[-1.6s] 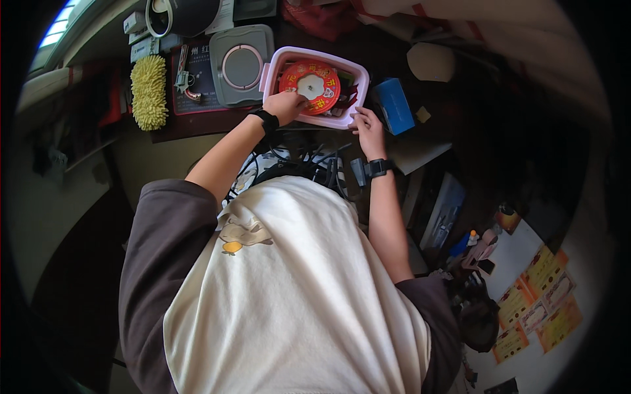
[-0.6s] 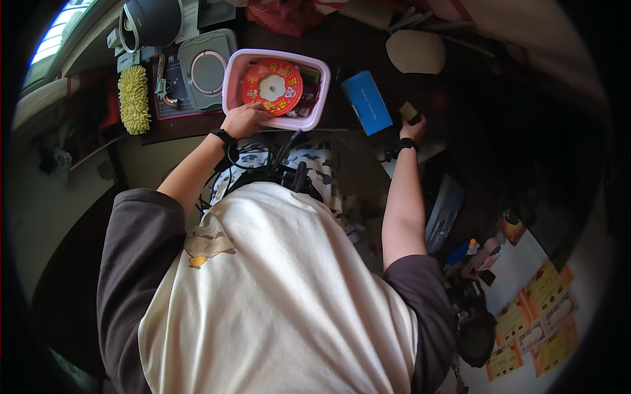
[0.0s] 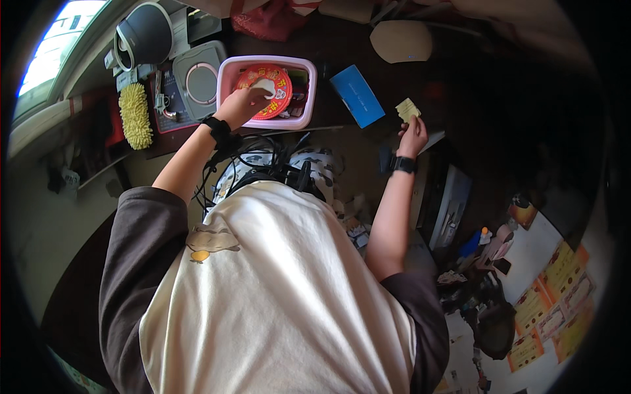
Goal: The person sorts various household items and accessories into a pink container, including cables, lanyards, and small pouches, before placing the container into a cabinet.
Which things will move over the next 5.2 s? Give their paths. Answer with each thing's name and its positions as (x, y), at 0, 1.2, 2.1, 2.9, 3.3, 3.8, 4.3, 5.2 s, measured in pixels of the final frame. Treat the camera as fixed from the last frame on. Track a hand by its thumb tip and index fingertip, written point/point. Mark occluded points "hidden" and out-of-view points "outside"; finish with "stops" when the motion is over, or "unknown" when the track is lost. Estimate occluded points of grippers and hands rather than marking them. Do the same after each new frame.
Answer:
small yellow paper packet: (407, 109) (253, 131) (296, 79) stops
red Chinese knot ornament: hidden hidden (428, 90) (423, 81) (360, 72) (241, 81) (250, 96) (231, 85)
left hand: (268, 106)/(271, 98) (234, 135)/(239, 131) (250, 89)/(259, 86) (306, 86)/(314, 78) (294, 65)/(311, 77) (227, 94)/(235, 78) (233, 102)/(243, 89) (215, 94)/(222, 79)
right hand: (411, 115)/(411, 114) (255, 140)/(259, 137) (423, 119)/(427, 116) (422, 86)/(426, 86) (371, 78)/(372, 69) (254, 106)/(252, 88) (275, 108)/(285, 90) (317, 117)/(323, 104)

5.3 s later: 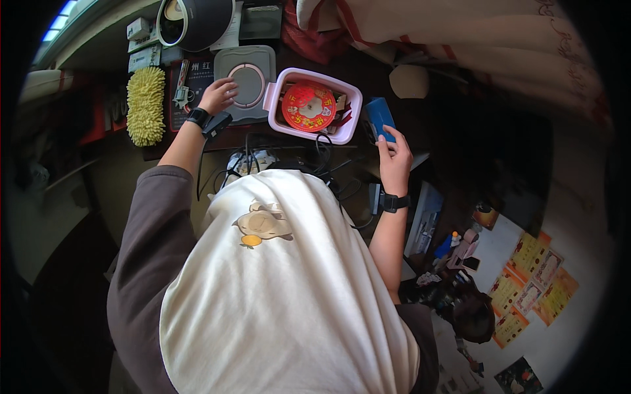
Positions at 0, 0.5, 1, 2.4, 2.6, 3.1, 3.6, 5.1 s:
grey lid with pink ring handle: (245, 84) (244, 84) (220, 89) (321, 133) (319, 122) (311, 104) stops
left hand: (231, 90)/(234, 78) (228, 89)/(218, 85) (197, 88)/(196, 86) (276, 130)/(269, 126) (274, 128)/(268, 122) (268, 114)/(256, 103) (272, 118)/(262, 103) (279, 100)/(265, 96)
right hand: (382, 138)/(385, 129) (378, 142)/(381, 132) (366, 126)/(368, 114) (356, 140)/(351, 139) (355, 129)/(354, 122) (348, 107)/(354, 100) (350, 117)/(355, 107) (340, 121)/(347, 114)

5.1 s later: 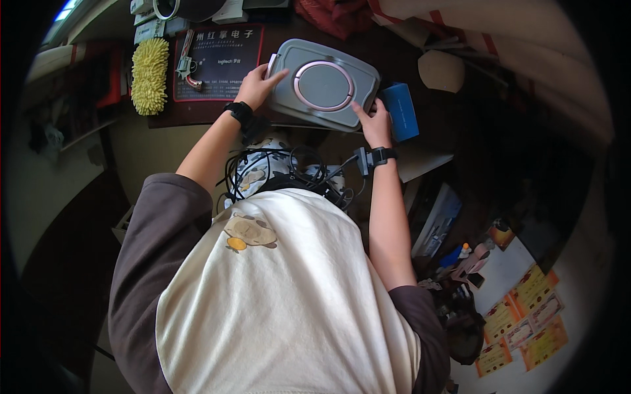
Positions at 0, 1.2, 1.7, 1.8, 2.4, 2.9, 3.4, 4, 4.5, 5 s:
pink plastic container: (320, 89) (364, 136) (418, 290) (412, 295) (417, 297) (445, 243) (434, 194) (437, 179) (439, 166) (436, 157)
grey lid with pink ring handle: (323, 85) (323, 99) (371, 191) (371, 208) (383, 246) (413, 222) (413, 175) (419, 149) (427, 142) (428, 136)
left hand: (286, 75)/(274, 69) (291, 84)/(275, 71) (364, 169)/(358, 140) (366, 185)/(363, 160) (398, 236)/(402, 212) (432, 206)/(428, 199) (476, 186)/(478, 182) (483, 168)/(489, 164) (430, 192)/(432, 189) (419, 187)/(423, 182)
right hand: (354, 105)/(366, 98) (354, 126)/(370, 119) (376, 221)/(384, 216) (375, 235)/(380, 230) (373, 264)/(372, 264) (400, 238)/(399, 243) (408, 193)/(407, 196) (416, 165)/(409, 170) (424, 155)/(415, 161) (425, 147)/(415, 157)

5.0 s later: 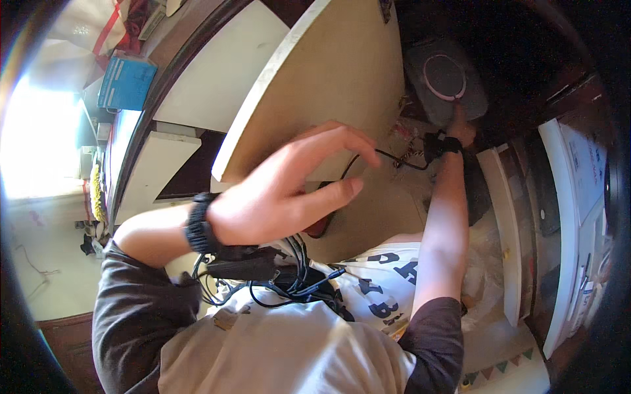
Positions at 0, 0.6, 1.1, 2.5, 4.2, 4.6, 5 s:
pink plastic container: (444, 83) (449, 70) (447, 71) hidden hidden hidden hidden
grey lid with pink ring handle: (445, 79) (450, 64) (448, 59) hidden hidden hidden hidden
black plastic bag: (474, 187) (474, 187) (474, 187) (474, 187) (480, 196) (488, 221) (468, 218)
left hand: (354, 187)/(372, 163) (429, 122)/(425, 111) (420, 108)/(416, 98) (478, 62)/(484, 55) (468, 187)/(470, 188) (454, 192)/(462, 153) (455, 162)/(444, 153)
right hand: (457, 98)/(461, 127) (448, 89)/(458, 100) (457, 104)/(455, 100) (458, 190)/(457, 180) (483, 220)/(493, 216) (504, 252)/(505, 236) (510, 249)/(502, 241)

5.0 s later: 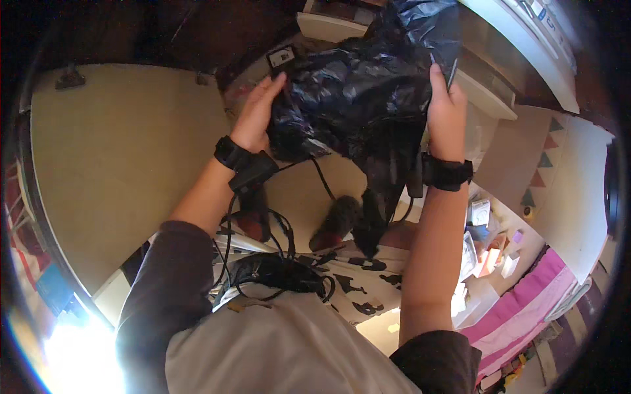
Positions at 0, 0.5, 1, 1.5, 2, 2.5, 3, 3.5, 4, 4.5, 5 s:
black plastic bag: (363, 98) (367, 102) (385, 95) (339, 107) (351, 115) (321, 135) (353, 134) (363, 97) (323, 109) (306, 132) (330, 131)
left hand: (283, 76)/(280, 82) (283, 111)/(284, 108) (289, 107)/(296, 95) (319, 131)/(332, 130) (311, 112)/(311, 103) (308, 127)/(312, 121) (331, 138)/(313, 103) (315, 120)/(307, 91) (323, 138)/(318, 109) (310, 122)/(322, 121) (330, 141)/(324, 112)
right hand: (436, 67)/(424, 74) (427, 110)/(455, 81) (468, 105)/(485, 90) (361, 144)/(357, 113) (391, 97)/(378, 97) (343, 151)/(354, 92) (373, 146)/(372, 121) (395, 95)/(405, 70) (342, 126)/(350, 86) (319, 157)/(316, 106) (346, 145)/(351, 125)

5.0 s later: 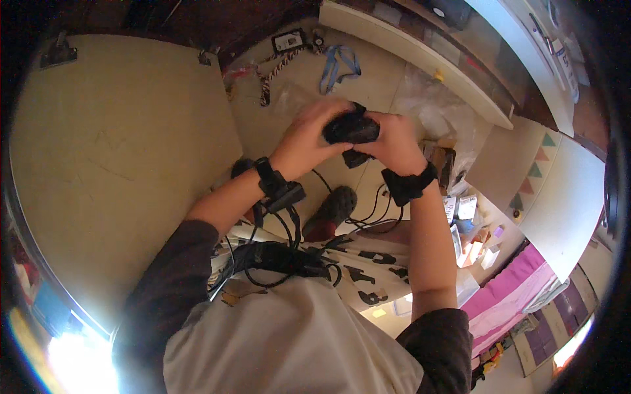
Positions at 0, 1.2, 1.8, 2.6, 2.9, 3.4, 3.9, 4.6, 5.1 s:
black plastic bag: (351, 129) (331, 84) (443, 36) (409, 26) (408, 26) (408, 26) (408, 26) hidden hidden
clear plastic zip bag: (293, 101) (293, 101) (293, 101) (293, 101) (293, 101) (295, 96) (310, 47) (343, 73) (341, 76)
left hand: (346, 138)/(340, 107) (316, 111)/(312, 95) (307, 96)/(321, 97) (319, 109)/(335, 118) (325, 115)/(337, 122) (324, 114)/(337, 127) (313, 91)/(316, 91) (320, 90)/(331, 95) (314, 86)/(314, 80)
right hand: (359, 142)/(364, 122) (345, 93)/(352, 79) (433, 55)/(441, 42) (404, 36)/(415, 35) (330, 73)/(332, 55) (314, 111)/(319, 105) (342, 97)/(359, 63) (376, 88)/(372, 75) (369, 82)/(384, 59)

